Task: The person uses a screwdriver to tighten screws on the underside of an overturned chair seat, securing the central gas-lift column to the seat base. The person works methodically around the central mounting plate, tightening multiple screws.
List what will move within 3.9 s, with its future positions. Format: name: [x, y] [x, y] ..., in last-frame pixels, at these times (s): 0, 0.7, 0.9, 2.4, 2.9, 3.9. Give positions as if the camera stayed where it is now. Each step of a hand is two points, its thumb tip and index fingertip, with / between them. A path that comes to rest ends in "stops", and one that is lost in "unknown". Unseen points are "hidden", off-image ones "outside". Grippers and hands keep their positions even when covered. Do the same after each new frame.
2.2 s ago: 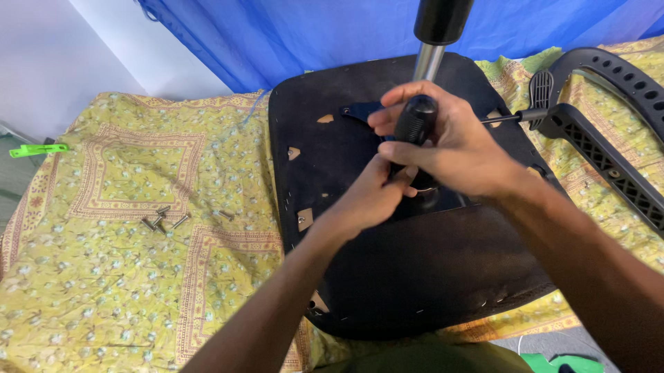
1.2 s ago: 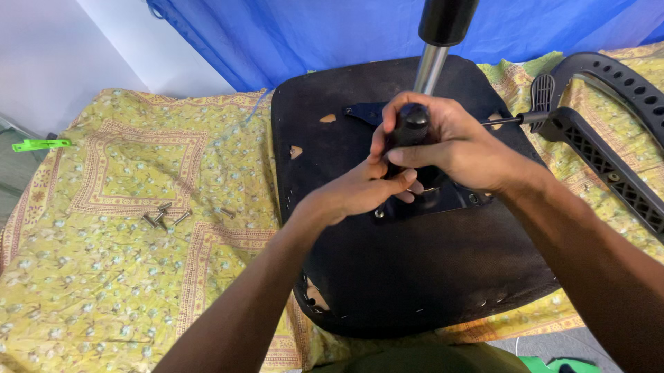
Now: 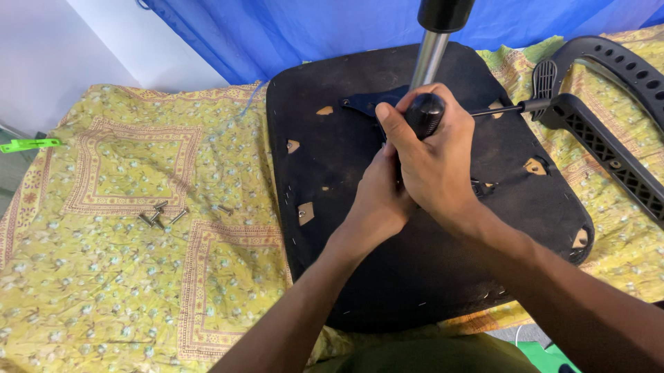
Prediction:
black-handled screwdriver: [417, 126] [399, 127] [405, 129] stops
left hand: [417, 177]/[407, 151] [404, 165]/[399, 159] [408, 169]/[411, 151] [426, 171]/[402, 148] [414, 163]/[410, 162] [408, 168]/[401, 157]
right hand: [383, 109]/[401, 116] [377, 141]/[387, 100] [377, 138]/[399, 101] [379, 126]/[407, 100] [388, 137]/[392, 106] [383, 145]/[403, 96]

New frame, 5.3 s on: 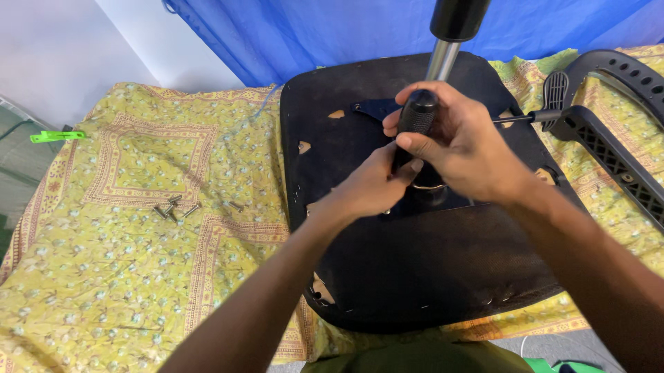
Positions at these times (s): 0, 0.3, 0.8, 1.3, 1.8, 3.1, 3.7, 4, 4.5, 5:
black-handled screwdriver: [412, 131] [418, 133] [411, 131] [421, 136] [419, 136] [418, 134] [418, 135] [411, 131] [412, 129] [402, 143]
left hand: [419, 163]/[413, 167] [416, 167]/[408, 163] [420, 157]/[416, 156] [432, 168]/[430, 176] [426, 170]/[416, 163] [431, 167]/[428, 171] [429, 171]/[426, 174] [422, 159]/[409, 148] [423, 159]/[421, 145] [423, 177]/[415, 161]
right hand: [401, 140]/[399, 100] [392, 143]/[428, 115] [398, 142]/[398, 108] [398, 146]/[397, 110] [394, 146]/[412, 112] [411, 149]/[403, 114] [413, 137]/[392, 86] [383, 127]/[409, 106] [404, 130]/[405, 99] [401, 149]/[379, 118]

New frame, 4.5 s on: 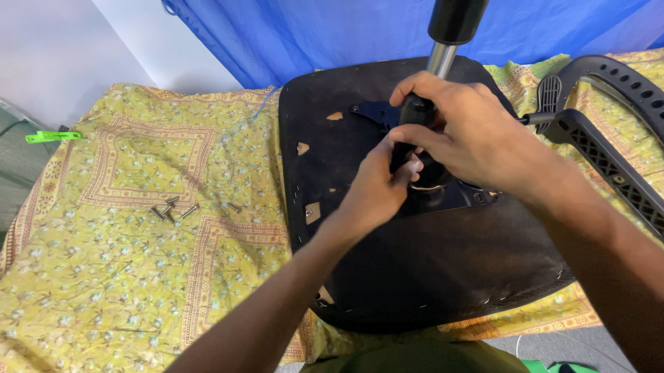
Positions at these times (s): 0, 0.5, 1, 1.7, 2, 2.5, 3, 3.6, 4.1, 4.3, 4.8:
black-handled screwdriver: [409, 133] [400, 146] [403, 142] [393, 145] [396, 136] [396, 145] [397, 143] [398, 142] [388, 151] [397, 148] [394, 146]
left hand: [420, 162]/[418, 148] [420, 180]/[412, 164] [399, 192]/[398, 197] [397, 190]/[405, 190] [396, 190]/[395, 197] [396, 196]/[405, 200] [394, 188]/[404, 189] [392, 191]/[400, 194] [387, 204]/[399, 210] [394, 195]/[403, 194] [388, 202]/[403, 206]
right hand: [401, 134]/[402, 103] [398, 152]/[376, 121] [384, 156]/[387, 116] [383, 165]/[363, 116] [381, 139]/[383, 97] [393, 156]/[360, 115] [381, 155]/[409, 125] [372, 152]/[409, 113] [376, 170]/[364, 137] [371, 161]/[399, 121] [394, 162]/[367, 131]

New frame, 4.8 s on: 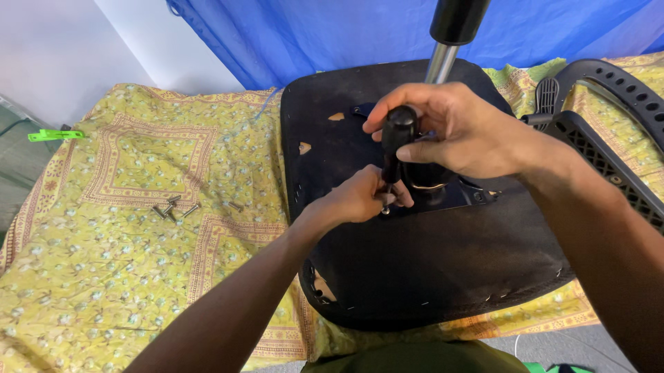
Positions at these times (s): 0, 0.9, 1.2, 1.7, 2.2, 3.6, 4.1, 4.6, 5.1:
black-handled screwdriver: [395, 143] [406, 141] [394, 132] [401, 151] [404, 134] [410, 130] [410, 134] [419, 135] [408, 140]
left hand: [389, 200]/[404, 204] [407, 198]/[403, 181] [406, 161]/[408, 131] [308, 39]/[342, 16] [370, 97]/[384, 110] [412, 175]/[412, 159] [408, 174]/[415, 160] [416, 183]/[422, 172] [414, 182]/[415, 172]
right hand: [397, 158]/[370, 127] [387, 153]/[387, 130] [384, 147]/[389, 111] [419, 124]/[414, 139] [390, 132]/[412, 103] [396, 132]/[419, 84] [404, 129]/[391, 94] [398, 142]/[420, 116] [389, 147]/[399, 121]

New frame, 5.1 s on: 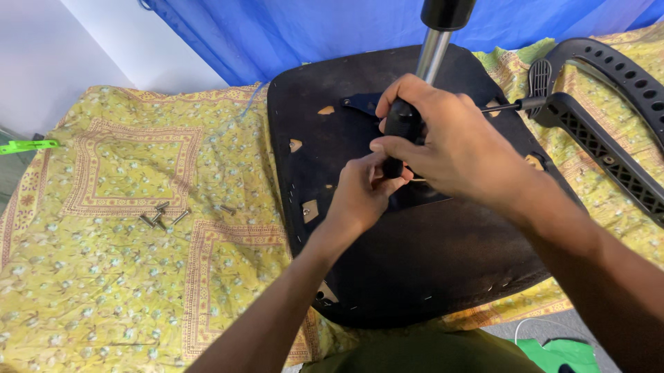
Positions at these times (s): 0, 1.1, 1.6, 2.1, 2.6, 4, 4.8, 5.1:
black-handled screwdriver: [399, 136] [393, 142] [401, 132] [400, 130] [404, 138] [410, 146] [410, 140] [406, 132]
left hand: [407, 178]/[408, 168] [406, 171]/[410, 178] [409, 170]/[410, 171] [410, 165]/[410, 160] [419, 172]/[416, 176] [417, 175]/[422, 169] [414, 174]/[419, 171] [421, 167]/[416, 146]
right hand: [381, 144]/[390, 117] [378, 160]/[365, 125] [383, 142]/[396, 101] [385, 141]/[383, 105] [391, 155]/[387, 129] [388, 162]/[386, 107] [388, 160]/[385, 141] [380, 134]/[390, 116]

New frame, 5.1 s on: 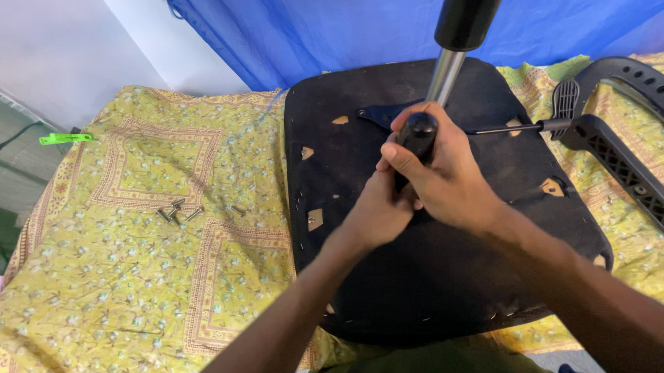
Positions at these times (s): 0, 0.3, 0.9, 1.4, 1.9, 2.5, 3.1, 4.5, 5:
black-handled screwdriver: [413, 147] [411, 154] [397, 148] [410, 156] [403, 149] [401, 147] [407, 148] [397, 141] [409, 138]
left hand: [427, 183]/[425, 161] [424, 193]/[416, 168] [419, 186]/[417, 165] [416, 186]/[418, 182] [425, 181]/[417, 169] [419, 181]/[419, 167] [420, 182]/[420, 191] [420, 180]/[405, 150] [420, 181]/[422, 175]
right hand: [385, 149]/[396, 132] [378, 152]/[398, 133] [368, 157]/[382, 123] [397, 177]/[392, 148] [376, 159]/[389, 125] [374, 155]/[385, 138] [391, 163]/[378, 143] [369, 150]/[394, 114] [379, 122]/[399, 114]

